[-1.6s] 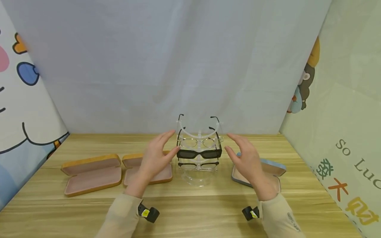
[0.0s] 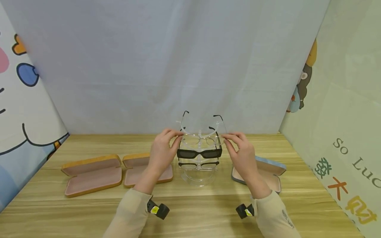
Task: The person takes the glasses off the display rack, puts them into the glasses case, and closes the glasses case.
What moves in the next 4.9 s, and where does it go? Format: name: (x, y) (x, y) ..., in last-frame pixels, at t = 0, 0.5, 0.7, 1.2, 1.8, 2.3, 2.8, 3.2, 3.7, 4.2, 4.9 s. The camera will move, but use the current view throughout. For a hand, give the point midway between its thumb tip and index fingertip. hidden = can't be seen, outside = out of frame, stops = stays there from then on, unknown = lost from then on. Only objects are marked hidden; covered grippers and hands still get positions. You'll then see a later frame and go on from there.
thin metal-frame glasses: (201, 139) (207, 139) (210, 141) (216, 143) (223, 145) (226, 146) (230, 147) (233, 148) (238, 152) (244, 155) (251, 162)
left hand: (182, 135) (186, 133) (187, 134) (192, 136) (198, 138) (201, 141) (204, 141) (208, 142) (213, 145) (219, 150) (226, 155)
right hand: (219, 137) (226, 139) (228, 139) (233, 142) (240, 144) (243, 146) (248, 147) (251, 149) (256, 150) (260, 154) (266, 160)

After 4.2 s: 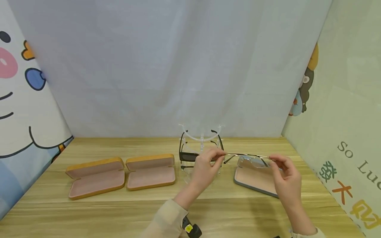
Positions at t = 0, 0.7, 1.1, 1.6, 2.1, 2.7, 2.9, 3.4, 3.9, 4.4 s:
thin metal-frame glasses: (247, 158) (254, 165) (259, 169) (263, 171) (264, 172) (263, 176) (264, 177) (261, 178) (260, 180) (259, 181)
left hand: (222, 153) (229, 159) (235, 161) (239, 164) (240, 164) (239, 166) (239, 165) (238, 165) stops
right hand: (263, 157) (269, 163) (274, 166) (277, 168) (277, 170) (276, 174) (275, 175) (273, 178) stops

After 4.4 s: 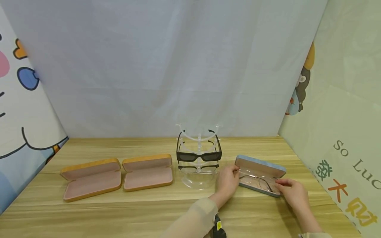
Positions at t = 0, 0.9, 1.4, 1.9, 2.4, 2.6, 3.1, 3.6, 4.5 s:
left hand: (234, 168) (231, 165) (234, 160) (235, 160) (235, 159) (235, 158) (236, 160) (238, 166) (235, 168)
right hand: (269, 179) (272, 178) (279, 167) (277, 164) (275, 165) (275, 166) (274, 169) (275, 171) (271, 177)

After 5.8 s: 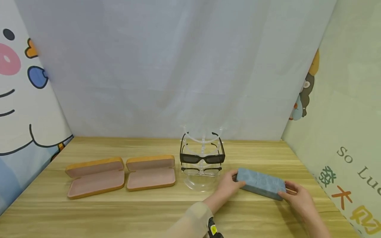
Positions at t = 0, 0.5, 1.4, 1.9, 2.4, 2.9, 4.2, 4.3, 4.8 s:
left hand: (237, 172) (237, 177) (213, 176) (192, 169) (178, 160) (178, 149) (180, 146) stops
right hand: (273, 182) (265, 172) (239, 163) (229, 159) (225, 155) (220, 152) (221, 149) stops

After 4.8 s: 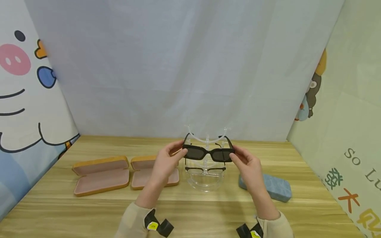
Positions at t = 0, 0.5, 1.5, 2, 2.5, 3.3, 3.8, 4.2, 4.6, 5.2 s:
black sunglasses: (209, 153) (210, 152) (216, 145) (214, 145) (216, 146) (215, 148) (213, 149) (212, 148) (212, 148) (196, 155)
left hand: (184, 144) (183, 144) (184, 137) (183, 137) (184, 138) (183, 139) (183, 140) (185, 141) (185, 142) (174, 147)
right hand: (227, 148) (230, 147) (241, 140) (238, 139) (238, 139) (237, 142) (234, 143) (232, 143) (230, 143) (215, 150)

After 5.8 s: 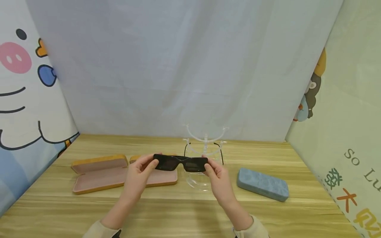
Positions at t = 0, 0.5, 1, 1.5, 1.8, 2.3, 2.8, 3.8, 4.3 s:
black sunglasses: (181, 163) (169, 168) (160, 169) (154, 170) stops
left hand: (160, 155) (148, 162) (139, 164) (134, 166) (133, 167) (136, 170) (138, 172) (136, 165) (138, 167)
right hand: (200, 157) (190, 163) (181, 165) (175, 166) (173, 168) (173, 170) (173, 170) (172, 166) (171, 163)

